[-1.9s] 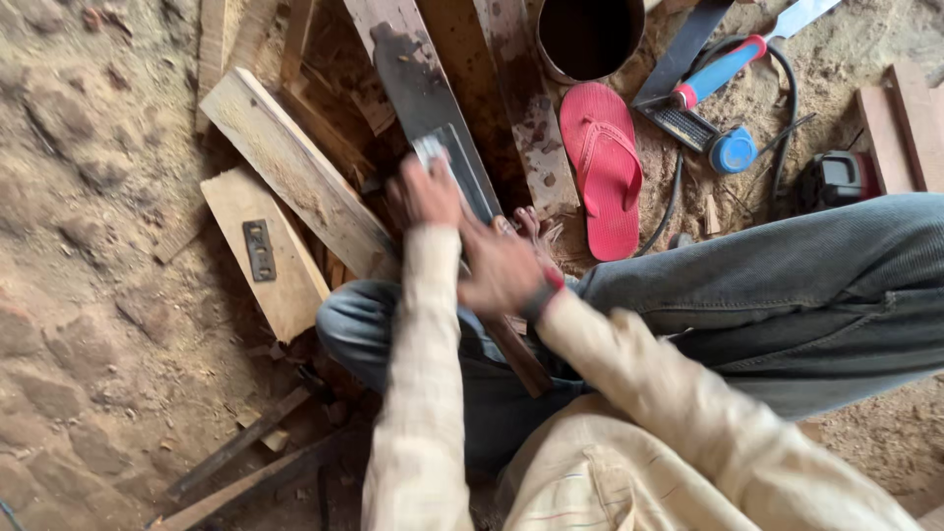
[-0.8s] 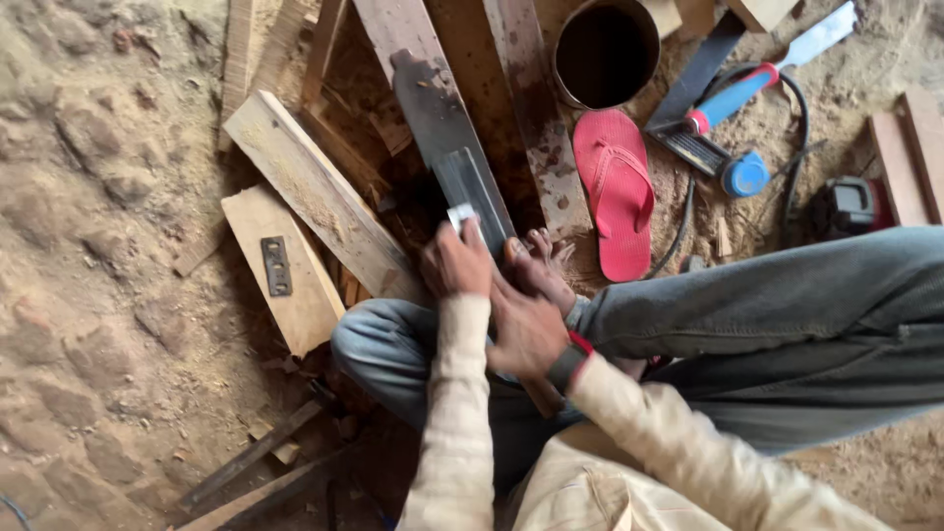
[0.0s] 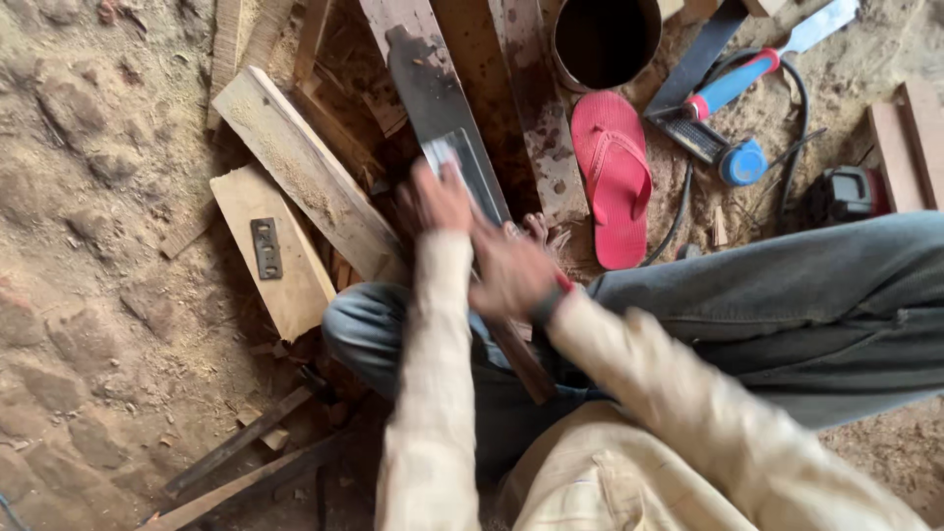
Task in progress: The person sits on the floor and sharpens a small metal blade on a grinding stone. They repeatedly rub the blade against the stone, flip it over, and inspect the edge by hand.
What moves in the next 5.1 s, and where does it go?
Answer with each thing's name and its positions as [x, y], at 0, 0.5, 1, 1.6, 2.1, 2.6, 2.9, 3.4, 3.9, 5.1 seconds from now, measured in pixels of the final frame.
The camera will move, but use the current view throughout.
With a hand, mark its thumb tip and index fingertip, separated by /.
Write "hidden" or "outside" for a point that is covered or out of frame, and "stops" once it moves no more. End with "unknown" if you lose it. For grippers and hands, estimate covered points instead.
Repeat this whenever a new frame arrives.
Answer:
small slotted silver metal blade: [447, 167] [454, 191] [461, 200] [454, 188] [452, 170] [445, 140] [474, 225] [480, 224] [391, 129] [445, 272]
left hand: [451, 160]/[435, 164] [460, 183]/[451, 188] [463, 188]/[456, 192] [456, 177]/[447, 184] [455, 158]/[446, 170] [450, 135]/[440, 149] [474, 196]/[469, 201] [482, 203]/[475, 214] [373, 108]/[375, 119] [426, 252]/[431, 270]
right hand: [450, 284]/[457, 216] [456, 302]/[458, 212] [451, 296]/[459, 215] [446, 296]/[457, 211] [452, 288]/[458, 224] [445, 274]/[453, 214] [469, 302]/[468, 227] [474, 323]/[475, 236] [454, 216]/[472, 138] [461, 251]/[448, 189]

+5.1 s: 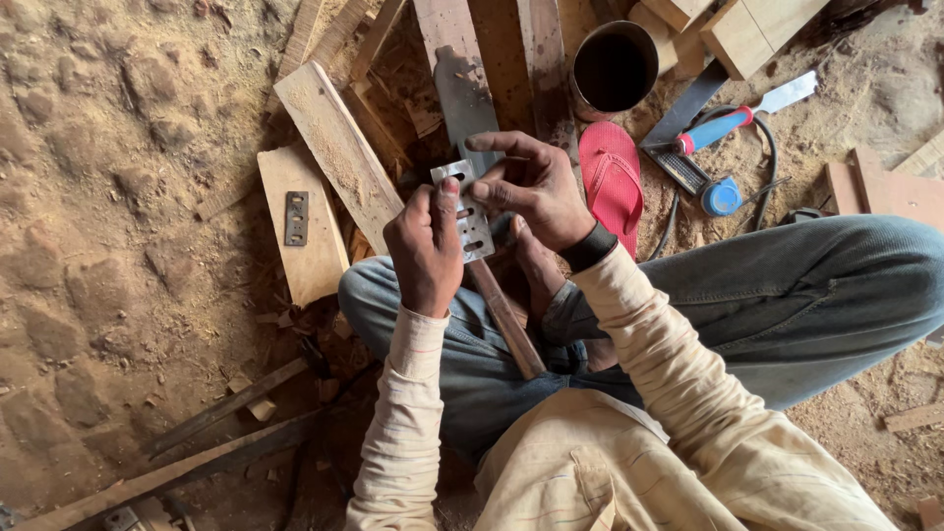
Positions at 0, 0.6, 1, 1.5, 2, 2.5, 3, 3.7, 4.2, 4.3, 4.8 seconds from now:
small slotted silver metal blade: [463, 211] [480, 240] [474, 237] [463, 245] [436, 261] [459, 209] [469, 200] [470, 189] stops
left hand: [453, 183]/[449, 213] [473, 211]/[461, 242] [465, 211]/[462, 237] [445, 223]/[457, 238] [420, 240]/[430, 265] [450, 187]/[447, 212] [459, 178]/[455, 203] [462, 173]/[462, 193] [463, 172]/[465, 194] stops
right hand: [480, 189]/[474, 144] [494, 193]/[487, 161] [491, 236]/[484, 200] [554, 155]/[550, 130] [611, 108]/[607, 106] [539, 139]/[530, 131] [495, 178]/[491, 172] [493, 210]/[488, 200] [498, 219]/[489, 212] [497, 221]/[489, 216] [522, 221]/[511, 200]

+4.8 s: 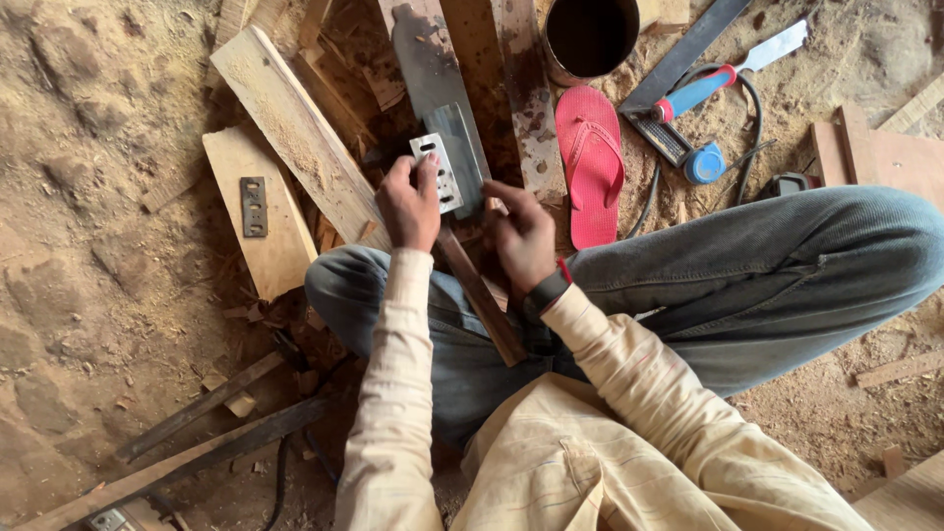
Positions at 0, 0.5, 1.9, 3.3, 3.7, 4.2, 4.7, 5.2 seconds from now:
small slotted silver metal blade: [438, 173] [441, 159] [437, 151] [434, 130] [442, 160] [433, 130] [430, 113] [417, 108]
left hand: [433, 155]/[430, 174] [447, 145]/[438, 162] [436, 149]/[424, 151] [438, 143]/[424, 150] [442, 157]/[429, 159] [433, 133]/[425, 142] [434, 123]/[423, 134] [425, 109]/[419, 123]
right hand: [492, 206]/[479, 182] [455, 239]/[457, 201] [433, 239]/[439, 192] [430, 239]/[441, 180] [439, 256]/[448, 195] [431, 243]/[445, 183] [429, 229]/[441, 178] [425, 228]/[443, 169]

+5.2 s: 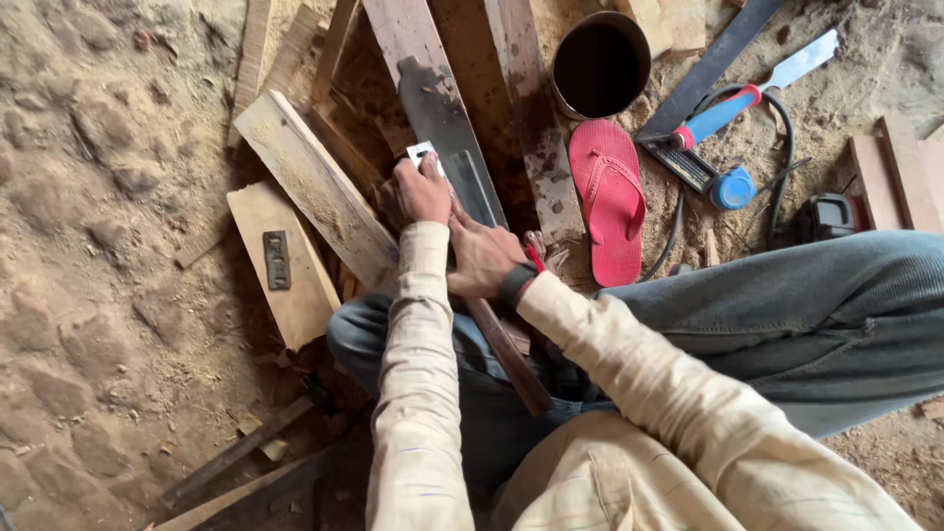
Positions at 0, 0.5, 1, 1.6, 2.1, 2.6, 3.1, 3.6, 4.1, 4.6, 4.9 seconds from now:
small slotted silver metal blade: [428, 167] [430, 166] [429, 165] [459, 214] [471, 239] [469, 235] [461, 220] [455, 208] [447, 201] [445, 179] [477, 253]
left hand: [436, 164]/[432, 176] [439, 165]/[429, 178] [438, 162]/[432, 175] [459, 200]/[449, 200] [468, 211]/[460, 214] [465, 212]/[460, 218] [462, 201]/[461, 213] [460, 205]/[453, 213] [450, 192]/[449, 211] [452, 178]/[443, 193] [472, 227]/[465, 230]
right hand: [440, 293]/[456, 227] [444, 286]/[455, 224] [451, 285]/[455, 217] [447, 311]/[459, 223] [452, 314]/[469, 228] [451, 317]/[462, 229] [456, 314]/[468, 230] [452, 316]/[463, 238] [445, 318]/[453, 229] [450, 308]/[462, 227] [467, 335]/[475, 254]

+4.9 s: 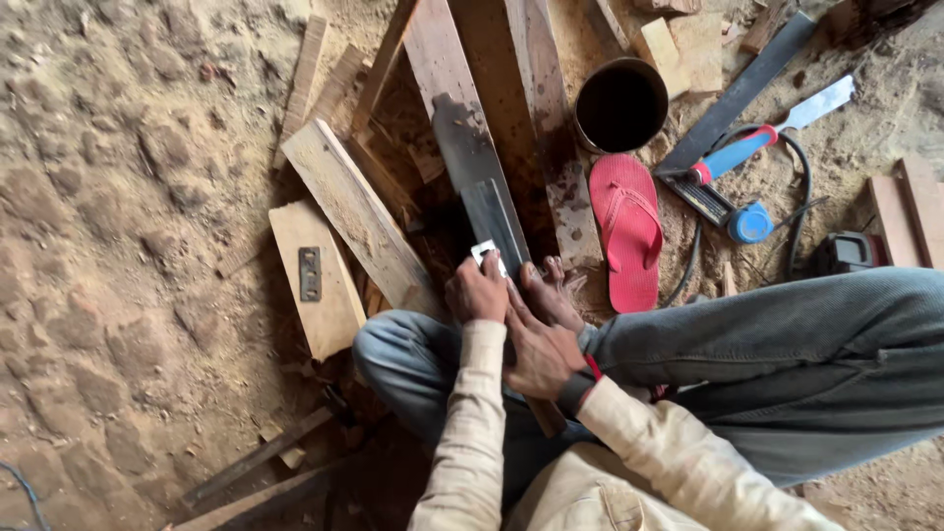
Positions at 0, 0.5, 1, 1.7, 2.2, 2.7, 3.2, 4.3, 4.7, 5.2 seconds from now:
small slotted silver metal blade: [491, 264] [481, 251] [467, 231] [462, 204] [481, 228] [490, 250] [491, 260] [472, 197] [486, 233] [424, 158]
left hand: [487, 239]/[480, 242] [480, 234]/[472, 241] [467, 223]/[463, 230] [469, 198]/[459, 205] [482, 217]/[476, 226] [491, 231]/[489, 230] [487, 237]/[485, 246] [475, 191]/[466, 202] [490, 227]/[484, 240] [414, 143]/[414, 162]
right hand: [479, 343]/[490, 264] [468, 344]/[478, 262] [462, 335]/[470, 247] [483, 315]/[472, 239] [491, 323]/[488, 247] [489, 339]/[490, 258] [485, 338]/[496, 259] [471, 308]/[473, 252] [485, 332]/[490, 260] [473, 230]/[491, 164]

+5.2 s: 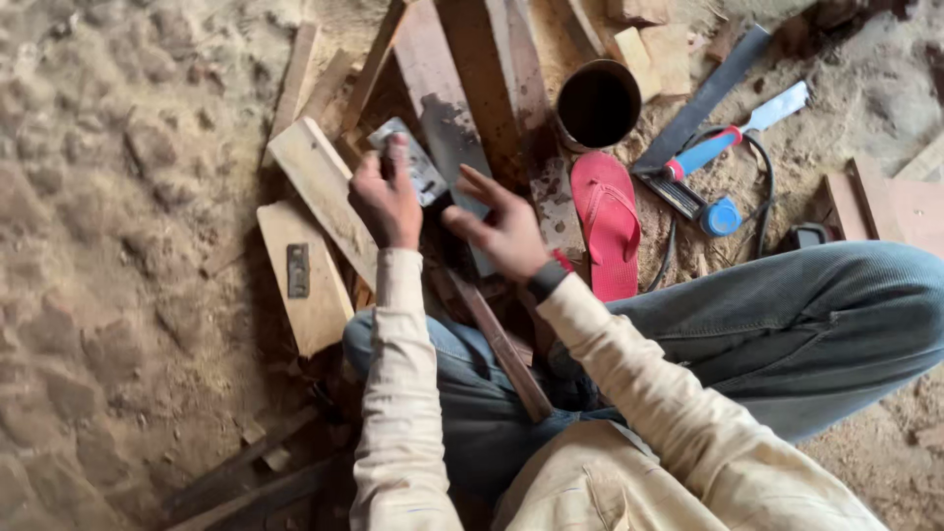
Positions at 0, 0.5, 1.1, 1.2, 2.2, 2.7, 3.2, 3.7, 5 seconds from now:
small slotted silver metal blade: [410, 162] [425, 239] [449, 271] [452, 274] [462, 285] [465, 282] [459, 283] [457, 273] [467, 315]
left hand: [402, 147]/[401, 167] [412, 220]/[417, 243] [424, 253]/[429, 274] [426, 256]/[429, 278] [446, 263]/[450, 285] [449, 260]/[445, 282] [443, 258]/[447, 277] [437, 253]/[444, 279] [459, 289]/[472, 317]
right hand: [454, 215]/[469, 162] [459, 262]/[453, 239] [451, 243]/[444, 210] [453, 242]/[447, 208] [482, 236]/[466, 224] [483, 257]/[471, 241] [482, 279]/[469, 259] [489, 290]/[477, 268] [480, 279]/[463, 262]

